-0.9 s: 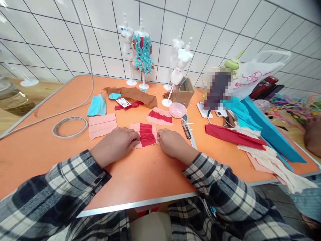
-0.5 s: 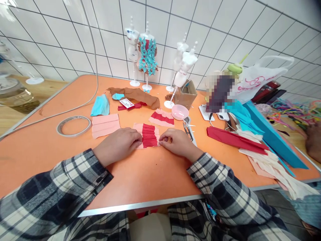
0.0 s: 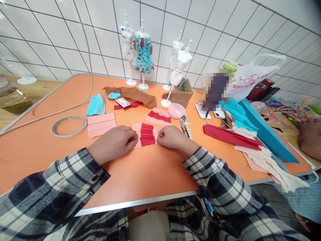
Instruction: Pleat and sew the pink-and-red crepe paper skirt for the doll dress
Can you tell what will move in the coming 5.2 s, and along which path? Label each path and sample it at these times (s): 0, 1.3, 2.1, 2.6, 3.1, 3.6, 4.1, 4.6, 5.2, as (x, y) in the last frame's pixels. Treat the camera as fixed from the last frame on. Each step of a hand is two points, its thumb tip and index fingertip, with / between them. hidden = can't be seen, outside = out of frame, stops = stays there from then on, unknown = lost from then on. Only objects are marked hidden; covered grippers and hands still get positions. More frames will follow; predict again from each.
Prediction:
small strip of white double-sided tape: hidden (186, 122) (187, 124) (186, 124) (187, 124) (155, 131) (152, 135) (152, 137) (150, 142)
left hand: (135, 140)/(134, 144) (133, 128)/(130, 130) (134, 127)/(130, 130) (133, 127)/(130, 130) (133, 127)/(130, 130) (152, 135)/(154, 136) (151, 136)/(151, 141) (150, 137)/(147, 145) (152, 141)/(148, 148)
right hand: (161, 140)/(161, 142) (189, 123)/(189, 126) (192, 128)/(191, 131) (191, 128)/(189, 130) (191, 125)/(190, 127) (156, 130)/(157, 132) (151, 132)/(154, 136) (155, 136)/(156, 139) (154, 141)/(152, 144)

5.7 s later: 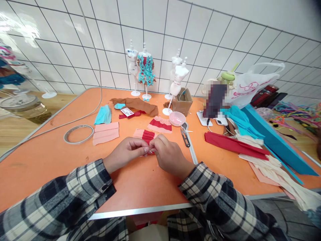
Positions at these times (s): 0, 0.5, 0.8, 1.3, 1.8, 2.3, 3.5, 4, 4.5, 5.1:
left hand: (153, 150)/(149, 156) (152, 154)/(148, 159) (149, 151)/(148, 156) (151, 157)/(150, 157) (151, 155)/(150, 154) (151, 151)/(147, 151) (149, 152)/(147, 154) (147, 153)/(146, 156) (149, 152)/(149, 154) (152, 150)/(151, 152)
right hand: (154, 148)/(150, 150) (153, 152)/(149, 153) (154, 151)/(151, 154) (156, 150)/(152, 153) (155, 149)/(151, 151) (153, 146)/(150, 145) (153, 152)/(151, 152) (152, 152)/(151, 152) (152, 151)/(151, 152) (154, 148)/(158, 153)

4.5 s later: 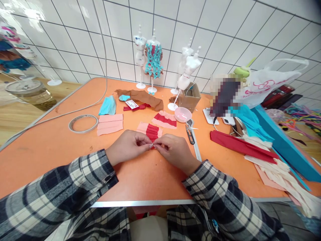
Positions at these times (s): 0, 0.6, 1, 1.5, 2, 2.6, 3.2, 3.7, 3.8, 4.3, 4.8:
small strip of white double-sided tape: (153, 145) (155, 141) (154, 139) (153, 141) (154, 143) (154, 143) (155, 145) (155, 143) (154, 142) (149, 132) (151, 133)
left hand: (154, 146)/(153, 148) (157, 144)/(155, 147) (156, 143)/(153, 147) (152, 144)/(150, 149) (154, 145)/(152, 149) (155, 143)/(154, 148) (150, 145)/(155, 148) (151, 144)/(154, 148) (151, 143)/(153, 147) (147, 135)/(147, 137) (150, 136)/(150, 139)
right hand: (156, 145)/(155, 147) (159, 143)/(162, 148) (157, 141)/(156, 141) (157, 142)/(154, 144) (157, 145)/(156, 145) (175, 118)/(178, 118) (195, 90)/(193, 85) (196, 93)/(198, 82) (197, 92)/(199, 82) (164, 132)/(157, 128) (154, 135)/(150, 133)

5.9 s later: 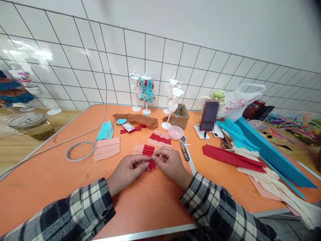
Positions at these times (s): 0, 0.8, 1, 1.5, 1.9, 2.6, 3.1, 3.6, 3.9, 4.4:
small strip of white double-sided tape: (151, 158) (149, 160) (149, 160) (159, 159) (158, 160) (156, 163) hidden hidden hidden hidden
left hand: (150, 166)/(153, 163) (150, 162)/(148, 167) (149, 162)/(149, 167) (153, 164)/(153, 164) (152, 166)/(154, 168) stops
right hand: (154, 157)/(152, 159) (150, 162)/(151, 163) (152, 160)/(151, 163) (161, 160)/(161, 161) (161, 160)/(158, 162) (160, 164)/(157, 166) (158, 166)/(156, 168) (161, 168)/(157, 171) (162, 166)/(158, 167) (160, 166)/(159, 169)

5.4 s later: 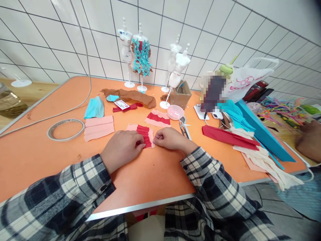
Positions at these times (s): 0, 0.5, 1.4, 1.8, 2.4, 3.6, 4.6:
pink-and-red pleated crepe paper skirt: (143, 135) (143, 135) (139, 132) (141, 132) (142, 151) (138, 137) (140, 139)
left hand: (142, 143)/(141, 147) (141, 144)/(140, 148) (138, 141)/(135, 141) (140, 141)/(137, 142) (148, 142)/(141, 145) (134, 120)/(132, 127) (137, 123)/(136, 128)
right hand: (155, 142)/(157, 144) (155, 142)/(157, 144) (154, 138)/(151, 137) (148, 136)/(150, 127) (147, 137)/(149, 121) (146, 138)/(146, 128) (147, 136)/(154, 139)

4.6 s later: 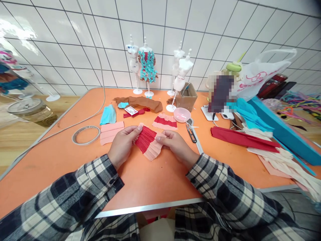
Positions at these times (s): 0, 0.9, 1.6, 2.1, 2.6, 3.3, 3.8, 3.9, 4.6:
pink-and-red pleated crepe paper skirt: (148, 142) (150, 146) (147, 142) (150, 149) (154, 151) (151, 147) (148, 150) (150, 151) (152, 140)
left hand: (145, 127)/(145, 131) (147, 131)/(146, 131) (141, 126)/(140, 127) (149, 133)/(146, 133) (152, 138)/(150, 132) (151, 141)/(150, 129) (147, 137)/(146, 124) (150, 142)/(149, 140) (150, 143)/(148, 146)
right hand: (154, 139)/(162, 141) (154, 140)/(157, 140) (153, 137)/(155, 137) (163, 130)/(164, 133) (157, 137)/(159, 130) (160, 136)/(163, 136) (161, 146)/(159, 146) (163, 146)/(161, 148) (193, 124)/(193, 126)

